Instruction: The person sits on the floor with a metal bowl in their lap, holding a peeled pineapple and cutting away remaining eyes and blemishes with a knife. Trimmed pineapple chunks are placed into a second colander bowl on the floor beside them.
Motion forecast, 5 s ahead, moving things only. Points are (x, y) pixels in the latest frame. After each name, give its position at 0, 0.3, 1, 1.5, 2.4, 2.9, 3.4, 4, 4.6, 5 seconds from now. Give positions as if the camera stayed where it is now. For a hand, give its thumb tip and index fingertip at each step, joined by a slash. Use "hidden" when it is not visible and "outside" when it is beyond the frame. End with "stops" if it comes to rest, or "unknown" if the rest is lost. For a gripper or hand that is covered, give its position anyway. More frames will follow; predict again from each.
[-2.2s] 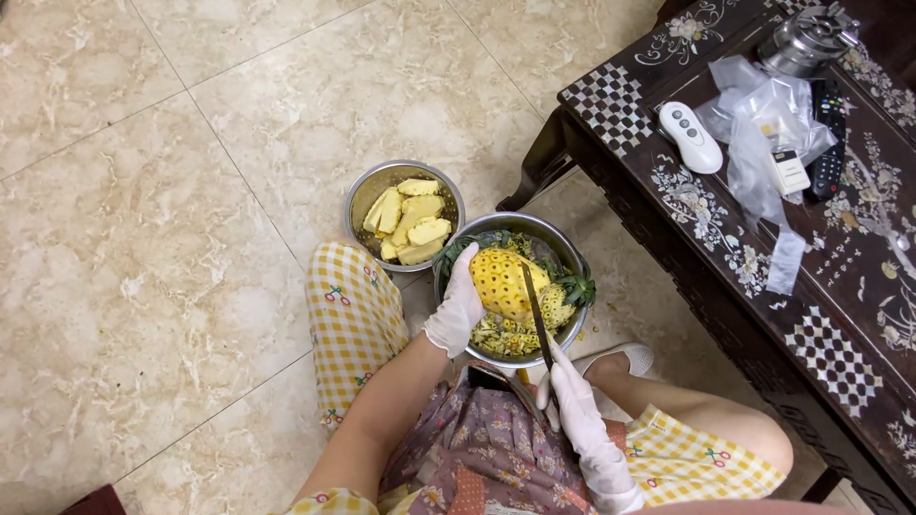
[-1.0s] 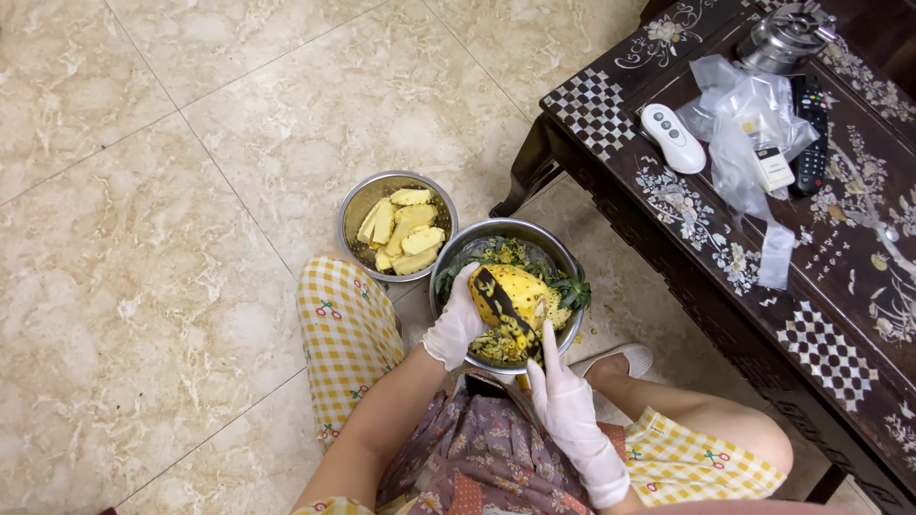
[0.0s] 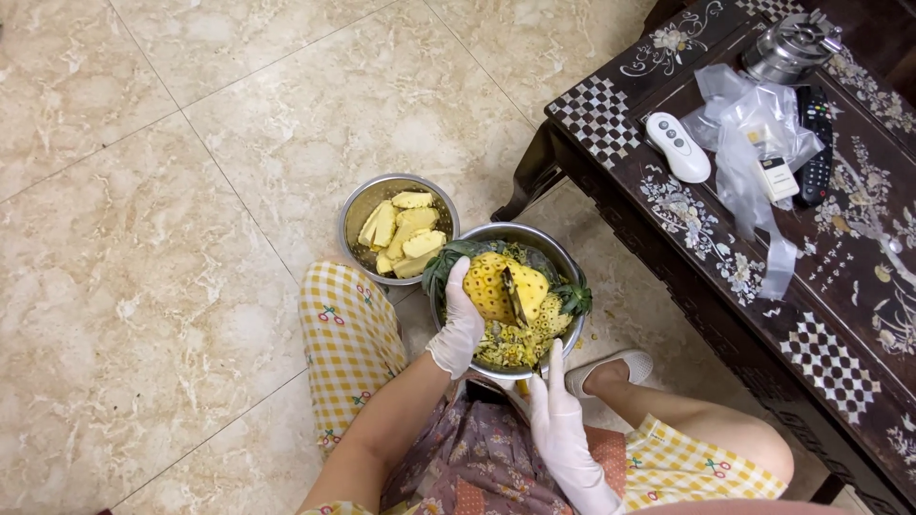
peeled pineapple with leafy crown: (499, 286) (499, 287) (504, 294) (504, 295) (512, 298) (517, 303) (515, 290) (513, 305) stops
long dark kitchen knife: (531, 351) (529, 349) (554, 370) (530, 355) (540, 349) (539, 343) (522, 354) (538, 343) (546, 365) (540, 362)
left hand: (461, 260)/(484, 257) (459, 262)/(479, 258) (477, 273)/(488, 263) (469, 265)/(494, 265) (484, 273)/(506, 271) (496, 279)/(509, 279) (476, 269)/(492, 268) (487, 282)/(491, 276) (490, 283)/(492, 275) (490, 282)/(498, 274)
right hand: (536, 382)/(560, 342) (529, 380)/(560, 338) (568, 368)/(543, 339) (532, 367)/(538, 333) (551, 344)/(545, 317) (552, 338)/(539, 315) (518, 376)/(543, 335) (546, 337)/(543, 312) (563, 362)/(539, 341) (556, 356)/(530, 341)

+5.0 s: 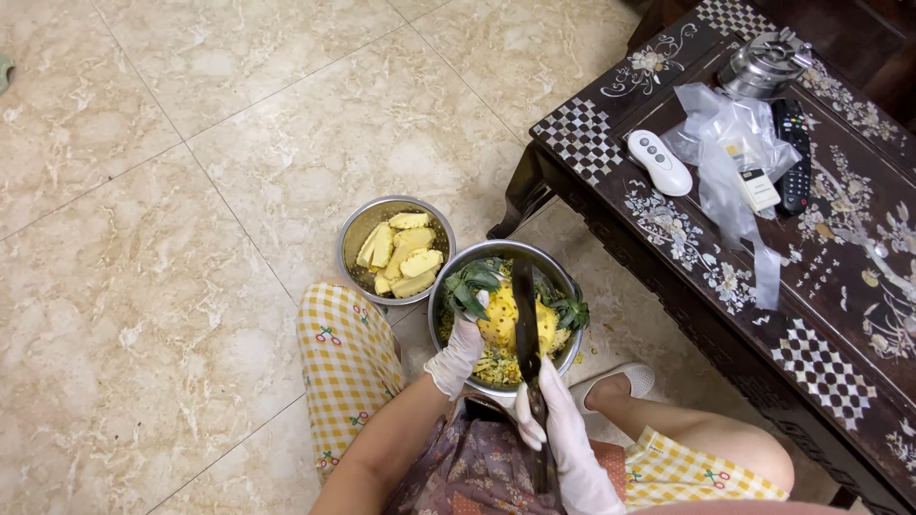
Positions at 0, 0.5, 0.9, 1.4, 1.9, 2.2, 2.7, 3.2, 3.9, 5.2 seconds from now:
peeled pineapple with leafy crown: (504, 316) (508, 303) (508, 318) (509, 325) (511, 326) (517, 337) (512, 332) (514, 317) (493, 305) (504, 321)
long dark kitchen knife: (531, 372) (518, 363) (531, 353) (550, 378) (555, 382) (546, 356) (545, 361) (571, 339) (540, 371) (523, 354)
left hand: (482, 294)/(490, 286) (473, 284)/(478, 275) (488, 300)/(489, 291) (491, 311)/(484, 295) (494, 310)/(489, 296) (495, 320)/(481, 297) (504, 317)/(498, 295) (480, 283)/(501, 283) (460, 272)/(479, 272) (467, 290)/(492, 288)
right hand: (546, 366)/(521, 352) (515, 389)/(536, 344) (536, 352)/(544, 319) (569, 369)/(550, 411) (576, 370)/(558, 416) (561, 348)/(543, 390) (540, 374)/(530, 359) (568, 336)/(574, 313) (554, 378)/(547, 344) (522, 369)/(548, 324)

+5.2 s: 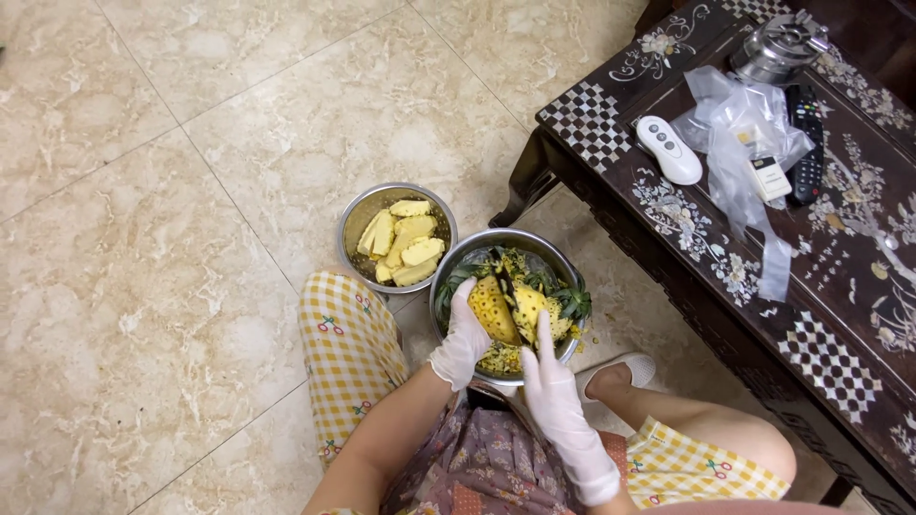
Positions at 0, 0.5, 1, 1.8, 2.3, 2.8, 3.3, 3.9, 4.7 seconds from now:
peeled pineapple with leafy crown: (507, 309) (495, 291) (495, 288) (494, 285) (497, 296) (509, 299) (501, 287) (505, 298) (508, 302)
long dark kitchen knife: (527, 342) (540, 369) (531, 364) (524, 366) (537, 345) (543, 349) (518, 355) (518, 334) (540, 361)
left hand: (470, 278)/(495, 275) (463, 273)/(475, 265) (461, 268)/(479, 259) (456, 267)/(473, 257) (467, 277)/(483, 268) (481, 284)/(497, 273) (463, 268)/(483, 259) (472, 284)/(484, 275) (480, 290)/(486, 277)
right hand: (525, 357)/(552, 313) (555, 373)/(541, 343) (544, 374)/(538, 343) (526, 386)/(553, 341) (544, 354)/(549, 315) (555, 352)/(550, 317) (518, 382)/(543, 336) (517, 349)/(543, 308) (551, 357)/(544, 327)

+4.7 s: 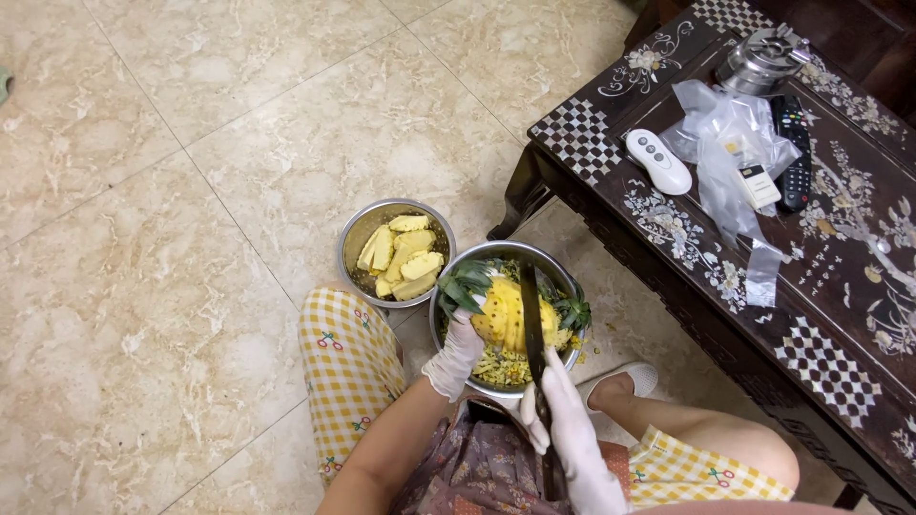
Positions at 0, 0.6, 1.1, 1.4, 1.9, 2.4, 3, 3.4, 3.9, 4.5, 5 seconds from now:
peeled pineapple with leafy crown: (507, 313) (506, 320) (536, 352) (523, 327) (511, 317) (531, 328) (508, 321) (501, 312) stops
long dark kitchen knife: (538, 372) (539, 343) (564, 402) (573, 354) (553, 381) (560, 352) (559, 351) (539, 380) (544, 371) (544, 366) (540, 355)
left hand: (478, 302)/(484, 289) (483, 321)/(489, 308) (499, 309)/(534, 294) (497, 292)/(520, 300) (478, 282)/(503, 283) (497, 292)/(523, 290) (478, 282)/(498, 284) (469, 279)/(489, 278) (469, 282)/(493, 282) (469, 284)/(497, 280) (473, 287)/(500, 283)
right hand: (548, 368)/(541, 338) (541, 352)/(549, 314) (582, 356)/(540, 358) (563, 363)/(580, 336) (561, 386)/(551, 349) (573, 352)/(546, 346) (561, 359)/(540, 377) (551, 404)/(546, 369) (560, 398)/(555, 360) (560, 390)/(550, 350) (550, 381)/(542, 334)

